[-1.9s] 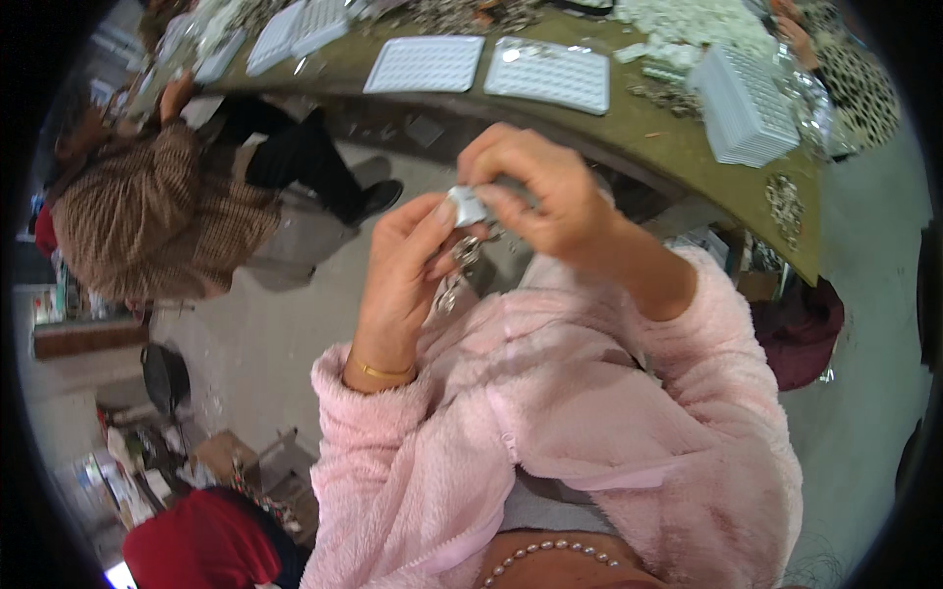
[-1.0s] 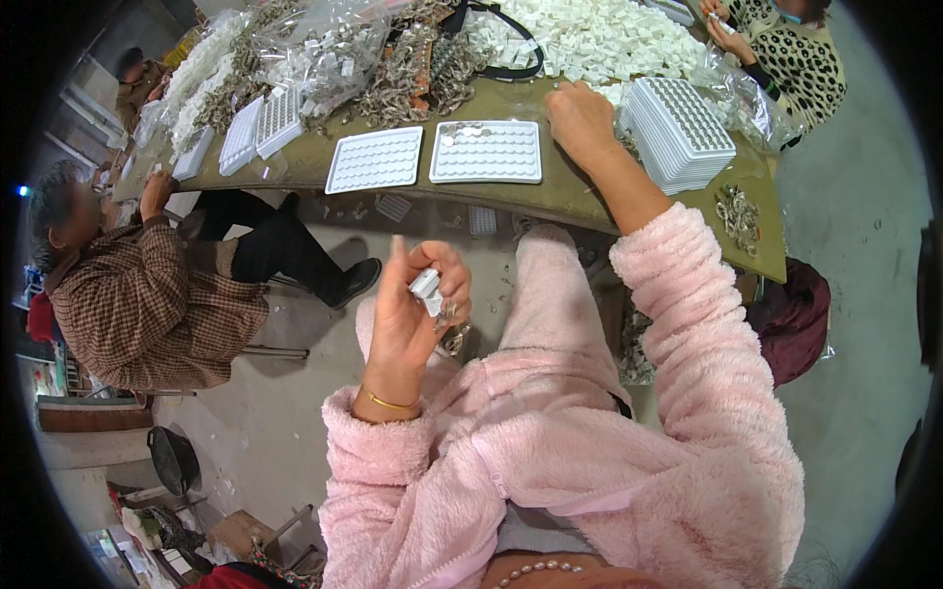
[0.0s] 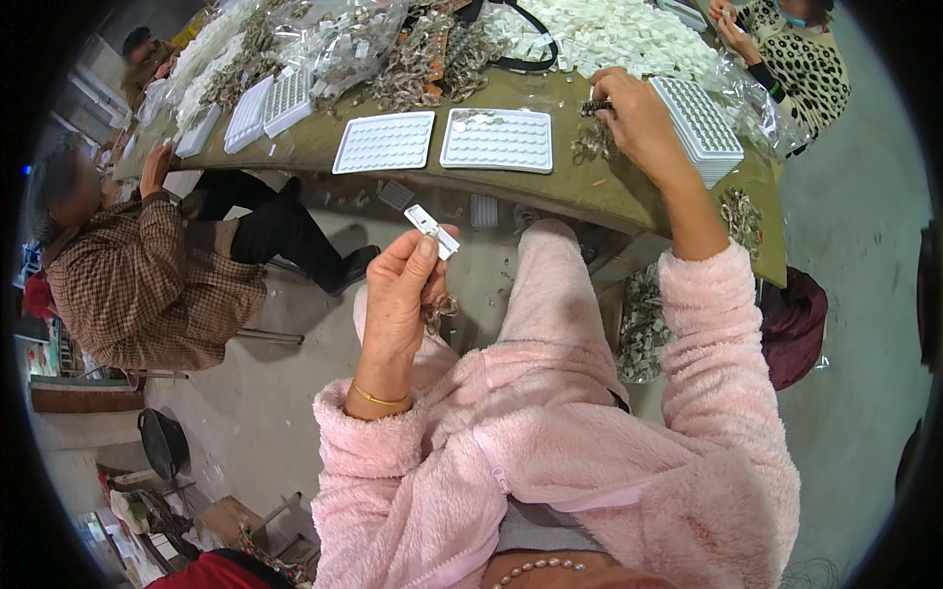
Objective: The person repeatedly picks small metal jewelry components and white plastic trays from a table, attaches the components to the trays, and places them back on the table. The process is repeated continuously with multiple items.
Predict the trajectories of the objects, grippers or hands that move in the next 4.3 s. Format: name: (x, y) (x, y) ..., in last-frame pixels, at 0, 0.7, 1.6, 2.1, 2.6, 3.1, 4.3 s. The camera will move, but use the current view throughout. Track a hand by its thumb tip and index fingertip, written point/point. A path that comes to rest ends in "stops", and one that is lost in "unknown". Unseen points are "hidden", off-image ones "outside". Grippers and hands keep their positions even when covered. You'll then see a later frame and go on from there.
green circuit board strip with LED wires: (594, 121) (462, 278) (559, 207) hidden hidden hidden (628, 158)
white hinged battery case: (432, 231) (430, 254) (421, 227) (400, 267) (269, 390) (290, 344) (406, 241)
left hand: (430, 238)/(452, 232) (434, 266)/(438, 260) (432, 239)/(438, 234) (418, 282)/(411, 269) (280, 386)/(281, 385) (296, 336)/(303, 340) (410, 253)/(422, 248)
right hand: (604, 115)/(597, 98) (472, 260)/(453, 242) (559, 178)/(554, 164) (486, 202)/(460, 183) (302, 347)/(300, 341) (335, 307)/(325, 305) (432, 265)/(423, 248)

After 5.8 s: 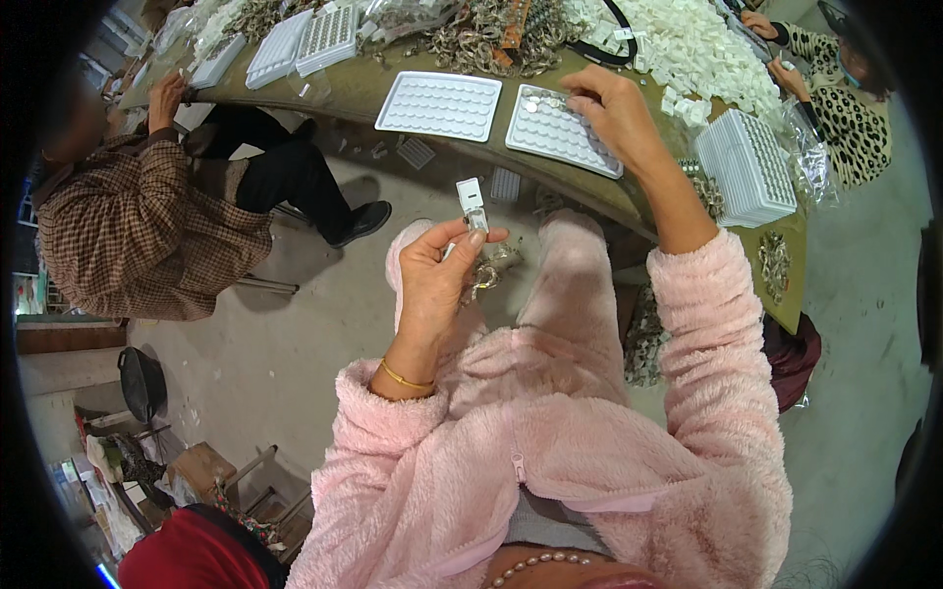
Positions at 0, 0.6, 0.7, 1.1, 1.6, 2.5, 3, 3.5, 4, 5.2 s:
white battery case with LED string: hidden hidden hidden (456, 254) (453, 251) (449, 245) (465, 257) (482, 269) (500, 283) hidden
white hinged battery case: (473, 208) (472, 196) (478, 196) (487, 201) (486, 212) (469, 194) (486, 209) (491, 229) (513, 230) (532, 262)
silver button battery: hidden (563, 120) (518, 178) (483, 218) hidden hidden hidden hidden hidden hidden
left hand: (480, 236)/(484, 227) (476, 227)/(485, 219) (483, 230)/(490, 219) (494, 238)/(498, 225) (490, 234)/(503, 233) (483, 227)/(487, 214) (488, 238)/(500, 236) (474, 244)/(500, 242) (487, 233)/(518, 248) (520, 266)/(533, 255)
right hand: (569, 105)/(566, 91) (555, 133)/(556, 119) (534, 180)/(533, 163) (502, 222)/(502, 215) (568, 90)/(565, 85) (490, 211)/(486, 201) (493, 199)/(485, 196) (495, 232)/(487, 215) (505, 239)/(505, 216) (617, 232)/(626, 225)

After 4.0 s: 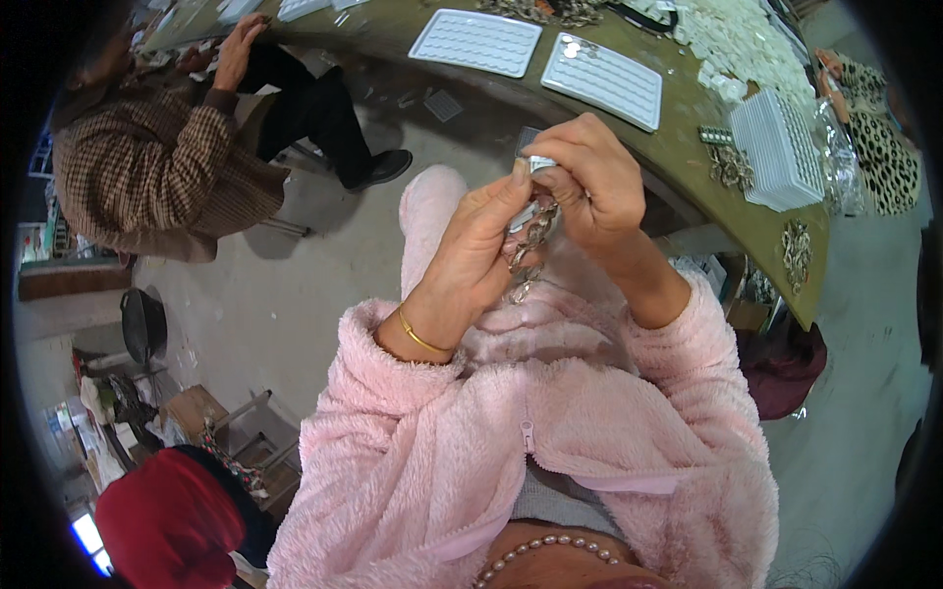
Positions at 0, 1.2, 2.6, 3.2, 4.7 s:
green circuit board strip with LED wires: (722, 152) (722, 152) hidden (698, 125) (697, 130)
white hinged battery case: (541, 165) (556, 206) (523, 180) outside hidden
left hand: (513, 166)/(544, 187) (543, 208)/(557, 199) (503, 161)/(546, 176) outside (687, 29)/(692, 27)
right hand: (532, 172)/(534, 149) (645, 189)/(654, 182) (679, 141)/(682, 127) (696, 127)/(699, 95) (686, 127)/(695, 101)

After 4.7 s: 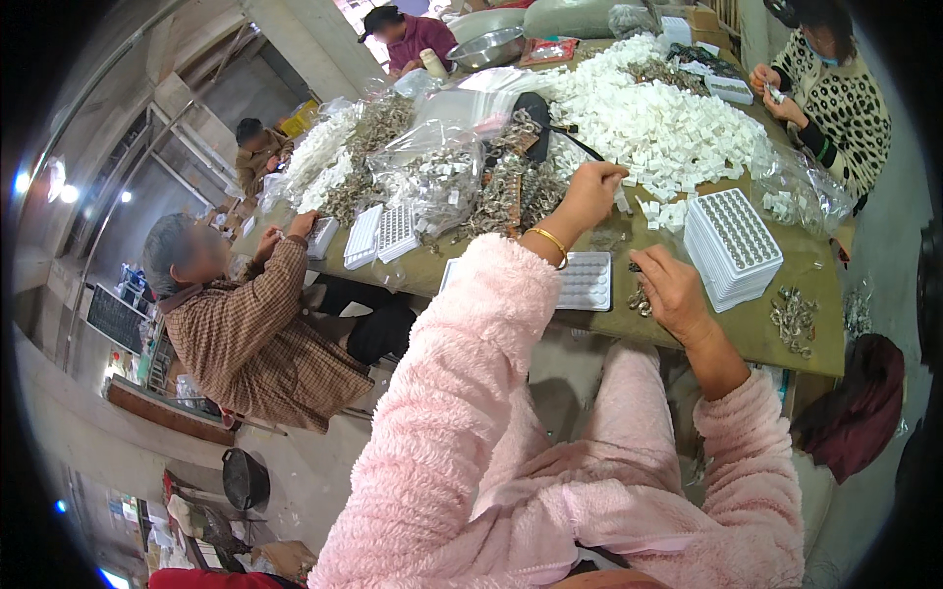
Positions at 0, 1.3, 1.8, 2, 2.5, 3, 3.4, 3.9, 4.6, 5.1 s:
green circuit board strip with LED wires: (639, 283) (521, 400) (525, 409) (522, 413) (608, 343) (664, 289) (682, 290) stops
white hinged battery case: (620, 177) (502, 380) (508, 387) (508, 383) (539, 357) (496, 364) (495, 375) (473, 381) (496, 381) (498, 376)
left hand: (621, 185)/(626, 178) (497, 389)/(511, 386) (508, 398)/(511, 394) (509, 397)/(509, 392) (544, 371)/(545, 370) (496, 374)/(508, 376) (503, 386)/(504, 371) (483, 389)/(486, 378) (503, 391)/(504, 377) (493, 384)/(513, 380)
right hand: (642, 279)/(636, 256) (518, 391)/(516, 376) (518, 410)/(516, 389) (516, 412)/(517, 393) (547, 384)/(550, 374) (664, 274)/(663, 266) (526, 388)/(525, 369) (509, 400)/(508, 387) (526, 384)/(530, 380) (520, 390)/(515, 372)

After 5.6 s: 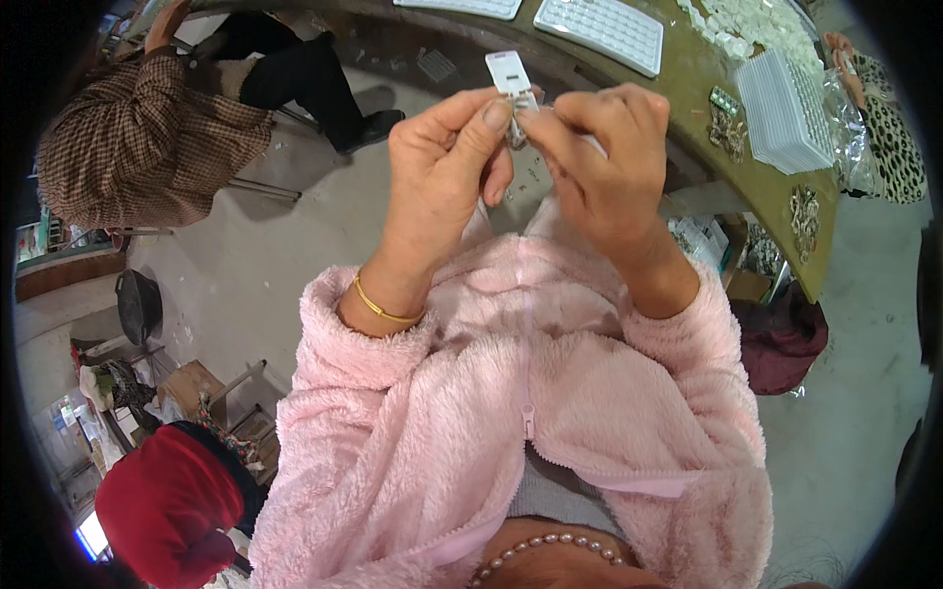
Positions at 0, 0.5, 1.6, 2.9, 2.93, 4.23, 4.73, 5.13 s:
white hinged battery case: (513, 85) (509, 70) (489, 36) (520, 52) (520, 51) (522, 53) (571, 109) (562, 98)
left hand: (501, 104)/(531, 100) (517, 106)/(520, 77) (497, 57)/(507, 47) (514, 70)/(520, 77) (514, 69)/(519, 76) (531, 78)/(533, 65) (552, 120)/(571, 127) (541, 90)/(566, 107)
right hand: (535, 134)/(532, 119) (532, 103)/(529, 83) (578, 9)/outside outside outside (548, 72)/(539, 61) (572, 91)/(568, 93) (555, 122)/(557, 74)

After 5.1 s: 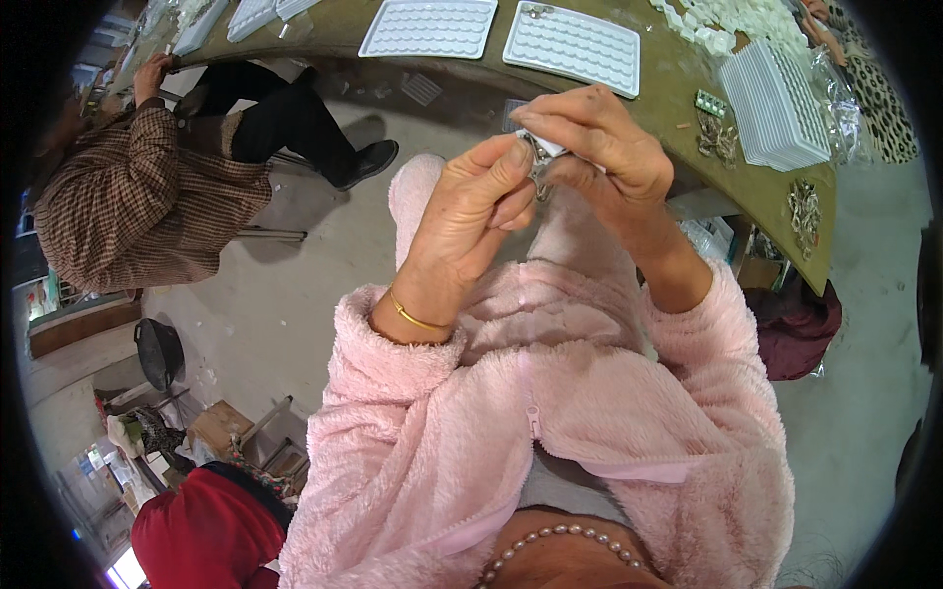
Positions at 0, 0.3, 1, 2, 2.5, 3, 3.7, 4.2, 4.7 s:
green circuit board strip with LED wires: (713, 119) (713, 119) (713, 119) (713, 119) (713, 119) (713, 119) (688, 102) (683, 111) (607, 153)
white hinged battery case: (539, 146) (552, 156) (553, 157) (577, 170) (570, 164) (581, 164) hidden hidden hidden
white hinged battery case: hidden hidden hidden hidden hidden hidden outside (673, 0) (541, 139)
left hand: (516, 141)/(545, 152) (532, 152)/(545, 167) (538, 157)/(554, 161) (566, 171)/(574, 166) (562, 167)/(572, 164) (575, 162)/(584, 154) outside (669, 1)/outside (569, 161)/(570, 139)
right hand: (535, 171)/(530, 124) (547, 168)/(547, 131) (637, 136)/(655, 117) (598, 166)/(609, 162) (606, 166)/(613, 159) (631, 156)/(633, 143) (685, 111)/(694, 74) (684, 113)/(696, 90) (616, 150)/(597, 130)

